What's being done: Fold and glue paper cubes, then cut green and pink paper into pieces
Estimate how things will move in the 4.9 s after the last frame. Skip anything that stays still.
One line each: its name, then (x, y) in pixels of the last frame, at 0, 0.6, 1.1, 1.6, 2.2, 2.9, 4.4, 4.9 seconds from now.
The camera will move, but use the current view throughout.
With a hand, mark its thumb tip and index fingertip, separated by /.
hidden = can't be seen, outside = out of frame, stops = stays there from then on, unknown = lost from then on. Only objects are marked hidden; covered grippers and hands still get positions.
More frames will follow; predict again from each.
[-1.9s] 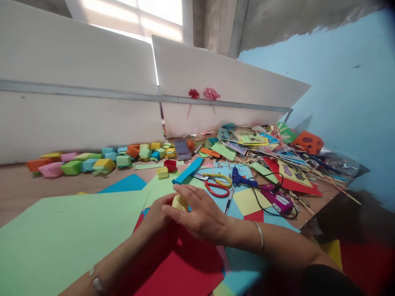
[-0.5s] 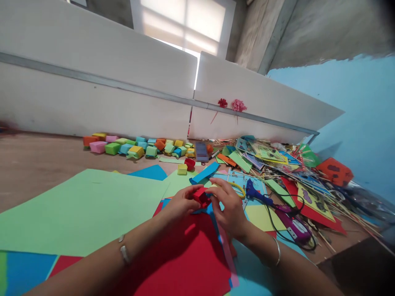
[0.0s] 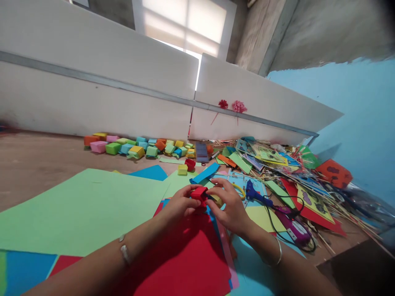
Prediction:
red paper box: (199, 196) (202, 197) (203, 199) (204, 198) (204, 201) (206, 202) (202, 202) (198, 197)
left hand: (201, 206)/(203, 189) (207, 209)/(206, 191) (208, 210)/(202, 199) (203, 208)/(199, 204) (201, 214)/(200, 205) (202, 215)/(202, 205) (205, 203)/(206, 194) (197, 201)/(200, 187)
right hand: (211, 199)/(206, 195) (208, 200)/(205, 203) (206, 197)/(206, 199) (206, 198)/(207, 202) (208, 196)/(207, 197) (208, 197)/(207, 197) (208, 192)/(210, 186) (208, 208)/(209, 194)

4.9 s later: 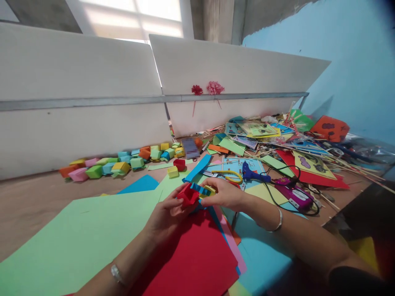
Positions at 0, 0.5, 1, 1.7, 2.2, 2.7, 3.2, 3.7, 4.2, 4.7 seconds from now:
yellow paper box with blue insert: (209, 191) (208, 184) (197, 216) (197, 219) (201, 219) stops
red paper box: (188, 197) (183, 198) (162, 189) hidden hidden hidden hidden hidden hidden hidden
blue glue gun: (253, 175) (253, 175) (253, 175) (247, 172) (242, 169) (227, 197) (226, 201) (226, 203) (226, 203) (245, 171)
left hand: (187, 201)/(189, 185) (178, 191)/(187, 187) (154, 183)/(169, 180) (186, 201)/(176, 211) (196, 204)/(197, 216) (195, 207)/(196, 218) (195, 208)/(199, 215) (196, 209)/(200, 213) (196, 209)/(197, 218) (196, 208)/(194, 221)
right hand: (199, 206)/(199, 190) (199, 191)/(204, 184) (195, 229)/(195, 212) (260, 177)/(256, 176) (242, 182)/(242, 181) (235, 210)/(233, 216) (233, 213)/(231, 215) (232, 215)/(235, 216) (232, 214)/(238, 215) (249, 180)/(253, 180)

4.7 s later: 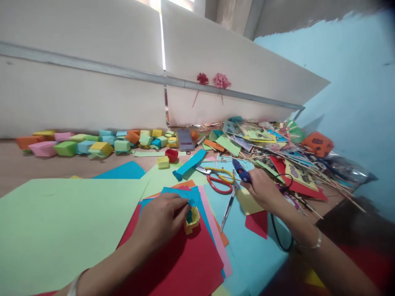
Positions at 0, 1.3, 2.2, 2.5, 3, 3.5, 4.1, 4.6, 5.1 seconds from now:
yellow paper box with blue insert: (192, 220) (195, 188) hidden hidden hidden hidden hidden hidden hidden
red paper box: hidden (167, 198) (162, 197) (165, 197) (166, 199) (166, 201) (165, 199) (181, 180) (180, 181)
left hand: (187, 205)/(182, 219) (166, 178)/(175, 184) (162, 178)/(172, 179) (166, 179)/(173, 178) (165, 179)/(179, 173) (164, 179)/(181, 172) (157, 170)/(178, 171) (179, 184)/(179, 179) (179, 185)/(181, 184)
right hand: (243, 182)/(247, 183) (184, 172)/(188, 174) (166, 188)/(168, 193) (168, 185)/(168, 189) (170, 175)/(163, 164) (168, 176)/(159, 162) (163, 180)/(165, 183) (186, 168)/(186, 170) (188, 166)/(184, 166)

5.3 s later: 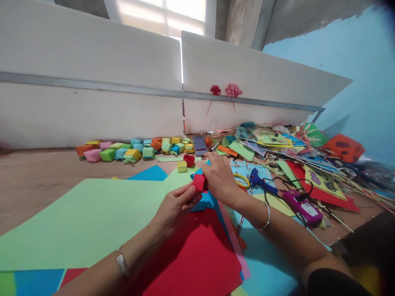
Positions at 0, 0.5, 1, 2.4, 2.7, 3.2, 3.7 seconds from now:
yellow paper box with blue insert: hidden hidden (201, 164) (192, 168) (190, 168) (190, 174) (187, 172)
red paper box: (199, 183) (199, 181) (184, 166) (184, 172) (183, 173) (189, 182) (187, 179)
left hand: (199, 186)/(199, 186) (198, 185)/(197, 180) (180, 174)/(181, 165) (187, 178)/(180, 165) (186, 178)/(180, 165) (190, 175)/(192, 175) (180, 176)/(187, 173)
right hand: (206, 170)/(202, 170) (204, 176)/(199, 174) (201, 185)/(197, 152) (198, 169)/(186, 156) (197, 170)/(188, 170) (198, 175)/(189, 174) (191, 185)/(185, 169)

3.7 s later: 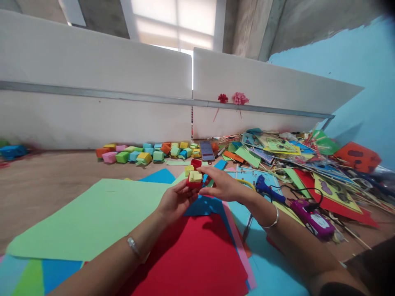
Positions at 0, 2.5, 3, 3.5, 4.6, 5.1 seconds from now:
yellow paper box with blue insert: (196, 176) hidden (119, 157) (124, 156) stops
red paper box: (195, 183) hidden (119, 165) (122, 163) stops

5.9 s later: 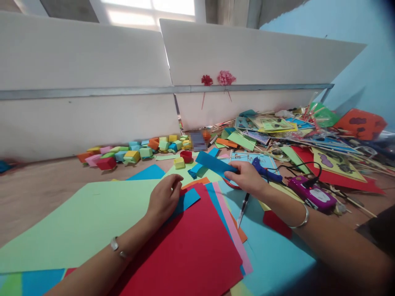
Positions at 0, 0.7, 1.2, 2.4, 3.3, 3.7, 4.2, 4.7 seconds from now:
blue paper strip: (216, 164) (217, 152) (176, 199) (190, 217) (185, 203) (186, 203) (187, 206) (192, 218)
left hand: (178, 182)/(181, 181) (175, 167)/(176, 166) (172, 167)/(172, 181) (184, 211)/(190, 216) (179, 198)/(177, 203) (178, 202)/(177, 207) (180, 202)/(178, 201) (182, 204)/(183, 208)
right hand: (225, 172)/(230, 177) (229, 162)/(229, 163) (204, 193)/(210, 198) (192, 211)/(199, 207) (198, 258)/(199, 264) (197, 258)/(197, 262) (196, 258)/(195, 262) (193, 213)/(195, 204)

